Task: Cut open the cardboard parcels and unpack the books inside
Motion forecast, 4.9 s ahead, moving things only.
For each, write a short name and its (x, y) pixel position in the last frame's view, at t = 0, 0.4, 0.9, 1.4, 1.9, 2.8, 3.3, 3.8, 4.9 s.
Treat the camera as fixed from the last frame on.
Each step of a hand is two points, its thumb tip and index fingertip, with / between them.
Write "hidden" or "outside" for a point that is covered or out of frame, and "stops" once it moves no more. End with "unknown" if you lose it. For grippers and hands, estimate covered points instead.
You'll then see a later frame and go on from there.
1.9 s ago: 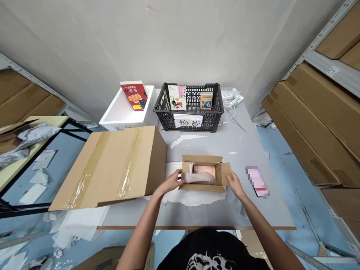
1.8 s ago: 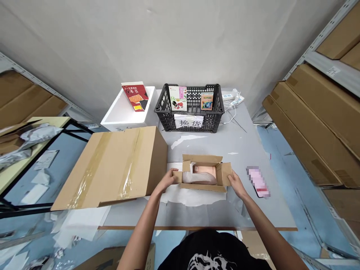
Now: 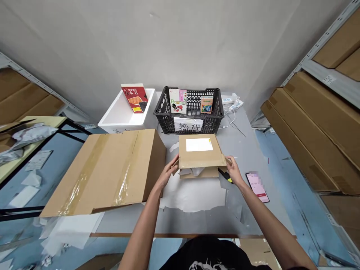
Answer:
small cardboard box with white labels: (201, 154) (194, 154) (196, 148) (203, 165) (204, 158) (206, 173) (202, 184) (203, 183) (196, 189)
white foam wrapping sheet: (194, 172) (187, 175) (179, 178) stops
thin pink booklet: (197, 172) (193, 175) (187, 178) (187, 178) (187, 178) hidden hidden hidden hidden
black and yellow utility knife: (225, 175) (225, 175) (225, 175) (225, 175) (225, 175) (225, 175) (225, 175) (217, 165) (209, 172)
left hand: (177, 164)/(179, 153) (170, 157)/(172, 152) (165, 157)/(169, 154) (171, 151)/(182, 150) (171, 153)/(177, 152) (187, 175)/(186, 168) (189, 170)/(184, 164) (190, 174)/(188, 167) (213, 188)/(194, 170)
right hand: (224, 161)/(224, 160) (217, 175)/(213, 173) (216, 169)/(214, 173) (229, 161)/(230, 161) (226, 160)/(228, 161) (216, 198)/(217, 190) (207, 219)/(205, 210) (229, 179)/(231, 174) (214, 197)/(210, 195)

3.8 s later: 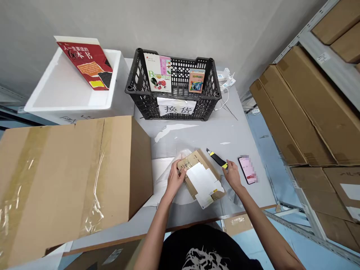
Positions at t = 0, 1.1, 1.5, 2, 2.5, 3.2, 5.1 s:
small cardboard box with white labels: (201, 178) (193, 185) (195, 187) (197, 179) (196, 178) (195, 178) (199, 177)
black and yellow utility knife: (218, 159) (219, 173) (242, 152) (227, 139) (223, 140) (221, 142) (259, 143)
left hand: (186, 169)/(182, 161) (211, 181)/(189, 164) (201, 187)/(186, 167) (203, 191)/(191, 169) (201, 192)/(189, 170) (199, 193)/(188, 171) (209, 168)/(192, 155)
right hand: (225, 168)/(225, 162) (214, 191)/(209, 188) (232, 169)/(225, 162) (216, 162)/(205, 158) (216, 163)/(206, 158) (214, 162)/(205, 159) (245, 158)/(235, 148)

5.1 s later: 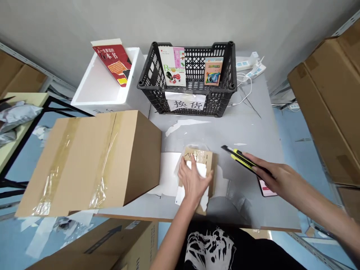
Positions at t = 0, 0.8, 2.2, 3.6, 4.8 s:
small cardboard box with white labels: (197, 178) (212, 171) (216, 170) (224, 168) (223, 168)
black and yellow utility knife: (245, 161) (221, 157) (234, 209) (251, 176) (255, 181)
left hand: (210, 171)/(193, 154) (211, 164)/(210, 152) (211, 164)/(209, 151) (212, 184)/(209, 153) (221, 184)/(216, 155)
right hand: (251, 169)/(241, 154) (228, 172)/(219, 156) (250, 241)/(233, 207) (262, 188)/(253, 171) (266, 189)/(255, 173)

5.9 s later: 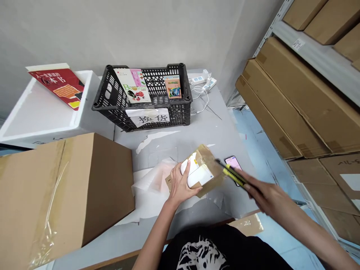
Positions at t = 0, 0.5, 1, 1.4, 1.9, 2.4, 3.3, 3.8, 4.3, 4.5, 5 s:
small cardboard box with white labels: (197, 172) (187, 178) (188, 179) (189, 179) (191, 185) (192, 184) (182, 175) (187, 174) (188, 185) stops
black and yellow utility knife: (233, 175) (204, 144) (205, 148) (205, 148) (205, 148) (205, 148) (205, 148) (205, 148) (206, 147) (204, 148) (214, 150)
left hand: (200, 187)/(190, 160) (200, 178)/(185, 160) (190, 174)/(187, 162) (185, 175)/(189, 163) (176, 173)/(179, 165) (182, 184)/(181, 167) (170, 180)/(169, 174) (176, 177)/(159, 164) (174, 173)/(181, 161) (176, 176)/(181, 163) (183, 175)/(182, 163)
right hand: (246, 184)/(237, 166) (206, 151)/(204, 145) (198, 175)/(209, 164) (197, 175)/(210, 164) (200, 177)/(208, 162) (196, 180)/(205, 162) (204, 176)/(201, 163) (204, 163)/(194, 155) (208, 151)/(205, 146) (210, 155)/(209, 148) (219, 156)/(214, 147)

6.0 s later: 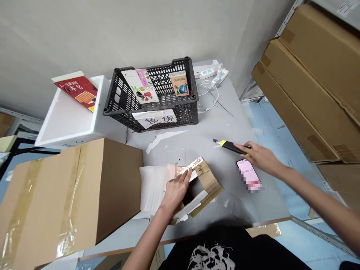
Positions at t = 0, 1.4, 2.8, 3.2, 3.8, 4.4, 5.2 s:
small cardboard box with white labels: (196, 190) (197, 174) (202, 187) (204, 182) (208, 152) (196, 144) (197, 147)
black and yellow utility knife: (232, 147) (221, 160) (221, 160) (221, 160) hidden hidden (164, 195)
left hand: (183, 181)/(191, 170) (184, 157)/(188, 145) (192, 181)/(187, 162) (205, 182)/(204, 171) (187, 168)/(179, 163) (173, 154)/(169, 149) (121, 216)/(122, 200)
right hand: (241, 154)/(234, 143) (209, 164)/(207, 156) (224, 167)/(221, 157) (221, 163)/(219, 160) (230, 157)/(233, 151) (219, 161)/(219, 157) (177, 190)/(180, 187)

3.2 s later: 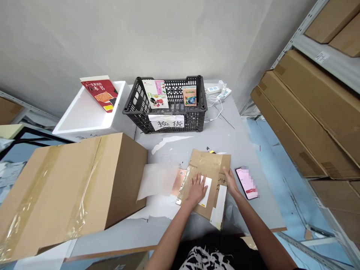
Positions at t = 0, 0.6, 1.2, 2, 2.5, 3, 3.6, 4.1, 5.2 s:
small cardboard box with white labels: (205, 186) (210, 157) (199, 150) stops
black and yellow utility knife: (211, 151) hidden hidden (185, 178) (121, 183) (117, 182) (106, 211) (133, 248) (203, 192)
taped brown cardboard parcel: (104, 183) (104, 183) (104, 183) (104, 183) (99, 189) (101, 189) (104, 202) (141, 203) (150, 201)
left hand: (206, 186)/(205, 175) (191, 170)/(182, 166) (177, 157)/(173, 152) (135, 200)/(138, 186) (59, 199)/(60, 191) (70, 185)/(71, 183) (68, 185)/(69, 181) (129, 185)/(132, 179) (143, 176)/(142, 178)
right hand: (223, 167)/(221, 165) (231, 162)/(233, 157) (220, 167)/(220, 164) (189, 181)/(189, 180) (114, 188)/(124, 182) (107, 186)/(122, 178) (96, 225)/(112, 206) (129, 269)/(137, 244) (214, 213)/(205, 190)

